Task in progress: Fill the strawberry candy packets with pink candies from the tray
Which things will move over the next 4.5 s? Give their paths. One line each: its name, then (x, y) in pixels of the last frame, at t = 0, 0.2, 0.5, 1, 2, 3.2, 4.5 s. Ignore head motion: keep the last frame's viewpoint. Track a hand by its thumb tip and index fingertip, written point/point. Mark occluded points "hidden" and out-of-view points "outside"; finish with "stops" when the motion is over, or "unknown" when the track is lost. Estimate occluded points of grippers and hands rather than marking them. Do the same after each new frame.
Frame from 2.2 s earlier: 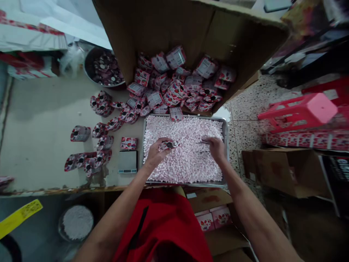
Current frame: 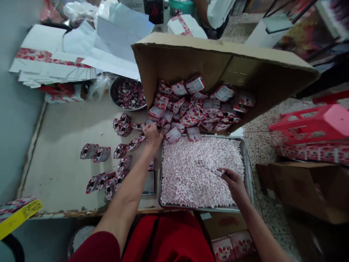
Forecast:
strawberry candy packet: (161, 129) (171, 133) (190, 159) (194, 164) (186, 167) (103, 138) (104, 138)
strawberry candy packet: hidden hidden hidden hidden (173, 135) (173, 135) (187, 167)
left hand: (163, 130)/(159, 125) (171, 139)/(171, 131) (192, 167)/(195, 162) (200, 173)/(202, 165) (193, 179)/(195, 171) (140, 137)/(137, 139) (181, 167)/(182, 168)
right hand: (222, 175)/(218, 171) (227, 175)/(223, 170) (232, 171)/(223, 168) (233, 177)/(225, 175) (229, 178)/(223, 174) (208, 171)/(206, 171) (223, 171)/(218, 170)

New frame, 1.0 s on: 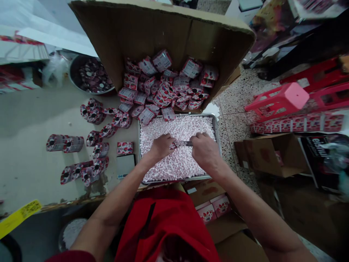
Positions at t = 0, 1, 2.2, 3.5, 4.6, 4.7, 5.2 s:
narrow metal scoop: (184, 143) (185, 147) (183, 146) (179, 143) (194, 137) (183, 136) (181, 142)
strawberry candy packet: (172, 145) (165, 148) (69, 128) stops
strawberry candy packet: hidden (146, 117) (146, 117) (160, 144) (157, 146) (155, 145) (164, 146)
left hand: (174, 148)/(175, 142) (167, 154)/(168, 147) (106, 119)/(105, 122) (155, 145)/(156, 146) (159, 150)/(157, 143) (157, 149)/(154, 143) (164, 149)/(164, 143)
right hand: (196, 145)/(191, 144) (196, 147)/(193, 146) (182, 147)/(181, 148) (190, 142)/(187, 142) (197, 137)/(193, 137) (187, 139)/(183, 138) (196, 143)/(190, 142)

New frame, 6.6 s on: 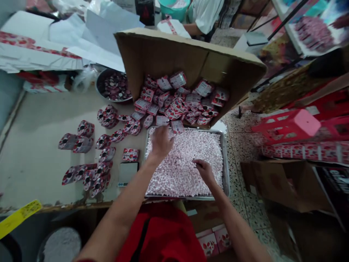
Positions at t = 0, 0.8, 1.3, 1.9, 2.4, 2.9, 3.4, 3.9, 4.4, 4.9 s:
narrow metal scoop: (195, 162) (194, 156) (204, 157) (187, 157) (207, 157) (185, 157) (190, 161) (182, 149) (172, 149) (186, 156)
strawberry candy packet: (177, 127) (179, 156) (171, 154) (172, 157) (136, 162) (88, 155) stops
strawberry candy packet: (130, 155) (130, 155) (130, 155) (130, 155) (130, 155) (130, 155) (133, 152) (163, 148) (163, 150) (166, 148)
left hand: (169, 139)/(167, 130) (180, 161)/(181, 153) (170, 159)/(170, 151) (171, 162)/(173, 156) (138, 168)/(130, 163) (90, 157)/(85, 154) (137, 154)/(131, 149) (160, 140)/(162, 143) (166, 157)/(159, 150) (168, 152)/(167, 145)
right hand: (197, 165)/(192, 163) (206, 155)/(198, 154) (211, 157)/(206, 156) (198, 156)/(193, 156) (218, 157)/(213, 156) (184, 160)/(183, 159) (192, 164)/(192, 161) (189, 150)/(186, 149) (182, 152)/(178, 151) (190, 157)/(187, 157)

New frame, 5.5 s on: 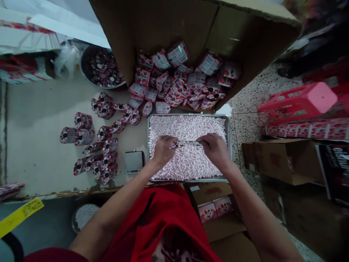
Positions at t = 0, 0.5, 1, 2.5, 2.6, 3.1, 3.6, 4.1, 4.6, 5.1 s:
narrow metal scoop: (189, 143) (209, 144) (189, 137) (194, 140) (200, 142) (175, 137) (199, 146) (189, 143) (200, 145) (187, 135)
strawberry candy packet: (175, 144) (150, 142) hidden hidden hidden hidden hidden hidden hidden hidden
strawberry candy packet: hidden hidden (136, 105) (165, 136) (166, 135) (163, 140) (152, 140) (122, 138) hidden hidden
strawberry candy packet: (147, 108) (147, 108) (148, 108) (129, 136) stops
strawberry candy packet: (163, 108) (163, 108) (163, 108) (163, 108) (163, 108) (163, 108) (163, 108) (163, 108) (162, 106) (166, 134)
left hand: (173, 147)/(178, 141) (152, 144)/(149, 139) (149, 114)/(145, 111) (164, 140)/(164, 132) (165, 139)/(165, 133) (164, 143)/(165, 138) (152, 145)/(151, 140) (136, 140)/(133, 136) (166, 102)/(161, 102) (169, 138)/(167, 131)
right hand: (201, 142)/(196, 143) (222, 147)/(217, 146) (189, 139)/(185, 139) (195, 141)/(192, 141) (198, 141)/(196, 141) (187, 137)/(183, 138) (210, 147)/(207, 147) (192, 147)/(188, 145) (201, 150)/(196, 148) (201, 136)/(195, 135)

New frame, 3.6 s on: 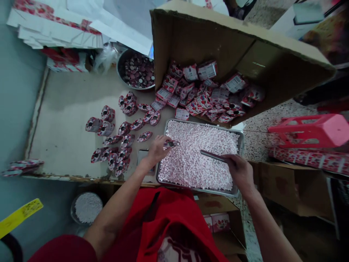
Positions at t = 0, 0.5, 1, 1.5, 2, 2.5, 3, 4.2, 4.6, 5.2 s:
narrow metal scoop: (215, 156) (201, 151) (213, 156) (205, 144) (212, 148) (204, 153) (188, 146) (201, 148) (204, 139) (212, 156)
strawberry candy packet: (171, 143) (141, 136) hidden hidden hidden hidden hidden hidden hidden hidden
strawberry candy packet: (182, 114) (182, 114) (182, 112) (183, 140) (185, 143) (180, 142) (181, 146) hidden hidden hidden
strawberry candy packet: hidden hidden hidden (180, 113) (180, 113) (180, 113) (180, 113) (179, 112) (186, 137) (184, 144)
left hand: (169, 148)/(170, 143) (153, 140)/(150, 136) (187, 110)/(182, 109) (187, 144)/(186, 137) (183, 146)/(186, 139) (179, 145)/(180, 140) (179, 150)/(182, 144) (179, 116)/(178, 110) (187, 141)/(191, 135) (183, 148)/(187, 142)
right hand: (226, 160)/(222, 159) (204, 156)/(200, 154) (214, 161)/(209, 158) (219, 148)/(212, 146) (226, 152)/(220, 150) (211, 153)/(207, 152) (195, 149)/(193, 151) (212, 154)/(208, 151) (217, 144)/(211, 142) (218, 158)/(214, 157)

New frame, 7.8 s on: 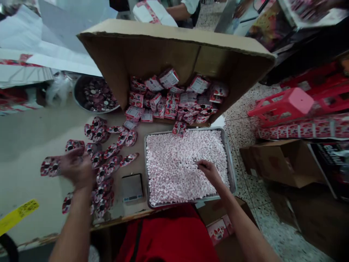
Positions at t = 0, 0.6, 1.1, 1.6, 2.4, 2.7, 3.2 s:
narrow metal scoop: (194, 163) (211, 156) (204, 161) (193, 148) (183, 170) (226, 163) (200, 163)
strawberry candy packet: (179, 129) (186, 147) (183, 162) (162, 163) (168, 169) (124, 204) (116, 180)
left hand: (106, 159)/(102, 147) (185, 151)/(191, 142) (186, 166)/(188, 157) (162, 170)/(163, 160) (170, 175)/(172, 166) (132, 203)/(125, 197) (120, 182)/(113, 176)
right hand: (198, 166)/(196, 165) (223, 158)/(218, 157) (219, 158)/(213, 159) (195, 150)/(192, 151) (197, 167)/(193, 168) (235, 161)/(233, 162) (201, 161)/(200, 161)

